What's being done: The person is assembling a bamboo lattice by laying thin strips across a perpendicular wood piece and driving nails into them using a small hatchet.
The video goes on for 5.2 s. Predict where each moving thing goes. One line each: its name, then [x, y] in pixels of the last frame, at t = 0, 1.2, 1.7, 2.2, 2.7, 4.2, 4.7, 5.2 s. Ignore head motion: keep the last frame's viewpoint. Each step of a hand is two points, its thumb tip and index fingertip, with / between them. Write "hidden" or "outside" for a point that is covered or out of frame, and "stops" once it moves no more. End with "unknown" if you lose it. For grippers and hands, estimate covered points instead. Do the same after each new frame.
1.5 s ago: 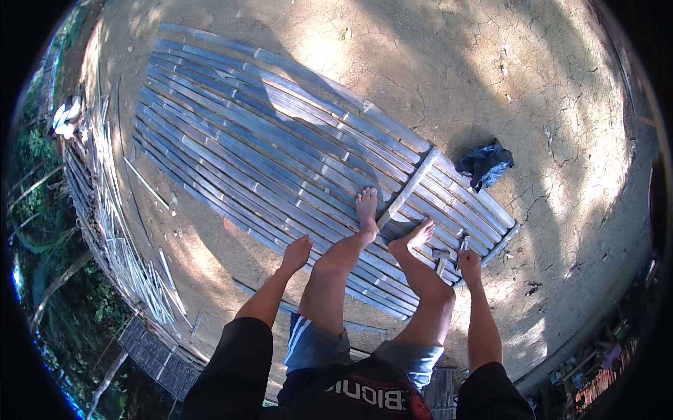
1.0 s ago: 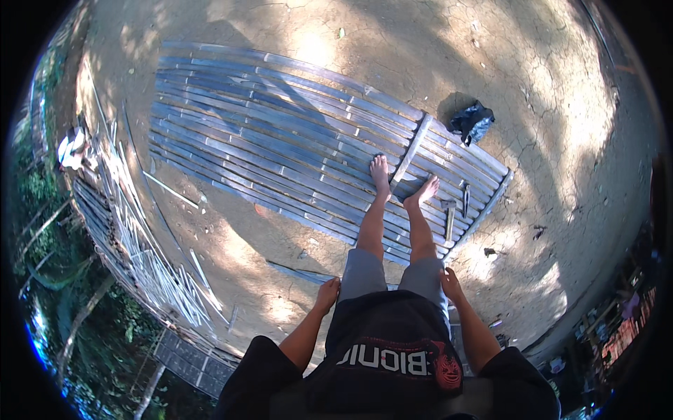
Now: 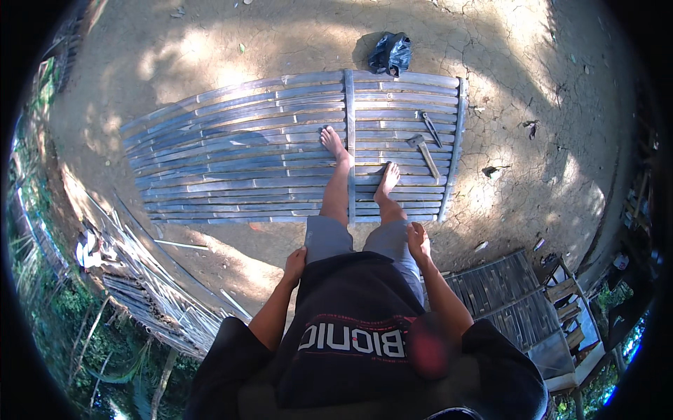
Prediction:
long thin bamboo strip: [277, 102] [277, 102] [277, 102] [277, 102] [277, 102] [299, 97] [293, 99] [299, 99]
left hand: [304, 246]/[310, 249] [335, 263]/[332, 258] [332, 259]/[328, 252] [337, 273]/[335, 268] [329, 264]/[327, 258] [326, 100]/[322, 91] [324, 98]/[320, 90] [303, 92]/[298, 83]
right hand: [409, 224]/[412, 223] [459, 219]/[455, 215] [460, 222]/[456, 220] [466, 215]/[462, 213] [459, 222]/[456, 220] [370, 99]/[372, 90] [367, 96]/[369, 88] [370, 90]/[373, 81]

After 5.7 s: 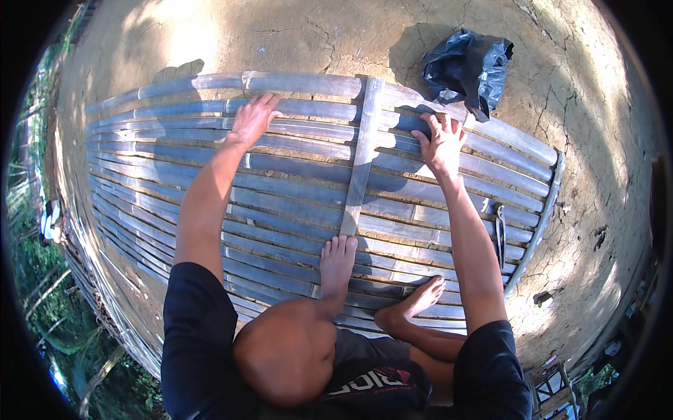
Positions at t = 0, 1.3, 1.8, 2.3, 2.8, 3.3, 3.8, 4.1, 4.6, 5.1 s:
long thin bamboo strip: [276, 126] [235, 123] [238, 118] [232, 118] [237, 117] [236, 107] [239, 116] [220, 128] [266, 122] [273, 124]
left hand: [278, 113]/[277, 96] [290, 147]/[277, 131] [253, 121]/[241, 121] [236, 119]/[237, 120] [238, 118]/[239, 118] [233, 102]/[236, 101] [215, 98]/[222, 101] [209, 111]/[213, 112] [344, 152]/[342, 126] [363, 170]/[366, 146]
right hand: [416, 133]/[424, 116] [407, 170]/[413, 154] [416, 156]/[423, 138] [412, 150]/[419, 133] [415, 148]/[423, 132] [419, 150]/[427, 133] [416, 152]/[425, 135] [409, 152]/[417, 134] stops

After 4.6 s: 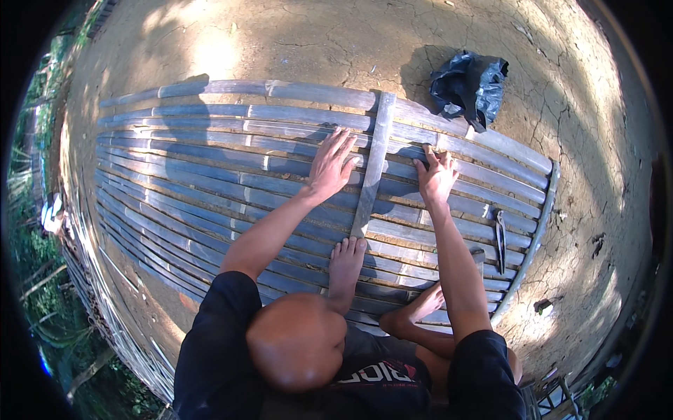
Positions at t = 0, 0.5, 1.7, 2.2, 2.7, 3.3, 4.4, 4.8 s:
small hatchet with wooden handle: [478, 261] [478, 261] [478, 261] [478, 261] [478, 261] [478, 261] [474, 269] [423, 223]
black plastic bag: [469, 87] [469, 87] [489, 95] [483, 96] [491, 98] [476, 93] stops
small metal nail: hidden hidden hidden hidden hidden [479, 112] [372, 151] [374, 161]
left hand: [355, 161]/[354, 137] [371, 179]/[375, 157] [367, 178]/[372, 159] [366, 180]/[373, 161] [366, 178]/[373, 157] [375, 147]/[378, 135] [370, 152]/[369, 148] [369, 161]/[370, 158]
right hand: [417, 164]/[426, 148] [413, 162]/[423, 150] [489, 99]/[489, 93] [475, 81]/[476, 82] [478, 89]/[482, 91] [481, 109]/[475, 121] [467, 276]/[472, 274] [417, 233]/[414, 238]

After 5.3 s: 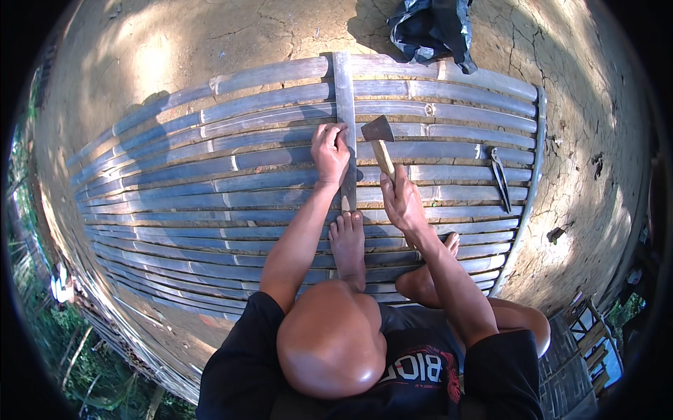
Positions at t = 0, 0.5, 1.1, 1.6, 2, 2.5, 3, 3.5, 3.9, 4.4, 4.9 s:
small hatchet with wooden handle: [384, 159] [372, 150] [390, 151] [380, 157] [393, 162] [397, 161] [377, 160] [384, 146] [390, 145] [373, 153] [371, 147]
left hand: [343, 130]/[343, 127] [343, 131]/[344, 126] [327, 133]/[323, 122] [314, 139]/[314, 128] [312, 141]/[310, 125] [314, 139]/[313, 124] [331, 148]/[313, 129] [347, 154]/[312, 128] stops
right hand: [383, 176]/[391, 175] [373, 163]/[382, 162] [387, 164]/[394, 169] [381, 168]/[388, 171] [391, 176]/[400, 183] [398, 175]/[405, 179] [381, 175]/[385, 161] [380, 164]/[387, 151] [381, 161]/[388, 148] [380, 168]/[387, 158] [376, 164]/[385, 155]

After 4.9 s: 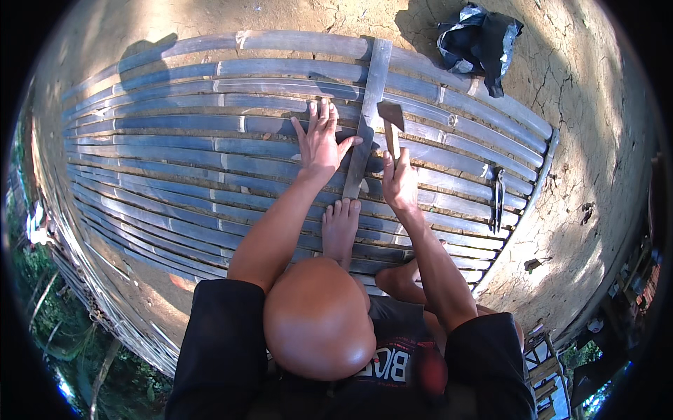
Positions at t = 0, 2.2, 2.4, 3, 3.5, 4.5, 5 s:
small hatchet with wooden handle: [392, 138] [391, 142] [368, 136] [402, 157] [412, 145] [420, 171] [388, 133]
left hand: [359, 137]/[332, 103] [355, 146]/[328, 104] [355, 146]/[330, 103] [354, 148]/[328, 104] [355, 155]/[329, 104] stops
right hand: [387, 154]/[398, 148] [390, 162]/[399, 157] [370, 155]/[381, 152] [394, 170]/[400, 165] [418, 149]/[422, 129] [388, 164]/[391, 155] [387, 149]/[388, 160]

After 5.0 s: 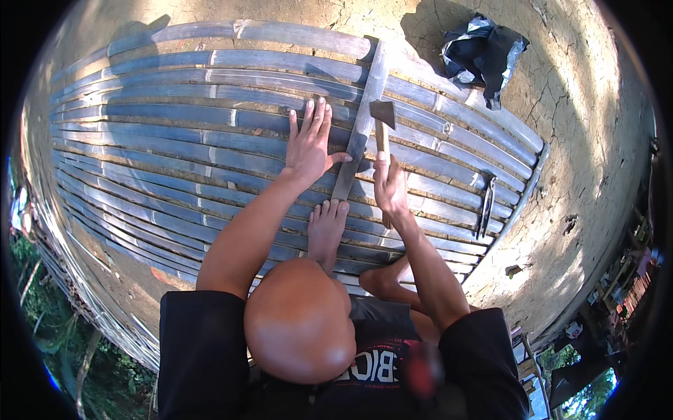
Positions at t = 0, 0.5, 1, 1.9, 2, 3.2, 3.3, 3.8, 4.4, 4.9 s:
small hatchet with wooden handle: [383, 140] [373, 142] [434, 167] [423, 189] [418, 193] [414, 198] [414, 198] [418, 193] [399, 184] [397, 185]
black plastic bag: [484, 57] [484, 57] [484, 57] [484, 57] [481, 52] [494, 67] stops
small metal nail: hidden hidden hidden hidden hidden hidden hidden [470, 29] [342, 146] [352, 136]
left hand: [349, 160]/[328, 106] [347, 154]/[329, 103] [329, 110]/[335, 97] [448, 51]/[451, 48] [453, 52]/[456, 48] [485, 45]/[491, 45] [488, 43]/[492, 43] [469, 29]/[472, 31] [341, 144]/[342, 134] [347, 135]/[351, 130]
right hand: [382, 156]/[380, 166] [373, 160]/[376, 166] [431, 177]/[414, 195] [423, 208]/[438, 202] [420, 212]/[435, 206] [414, 216]/[429, 210] [414, 216]/[429, 209] [420, 213]/[434, 201] [402, 199]/[394, 205] [391, 198]/[385, 204]

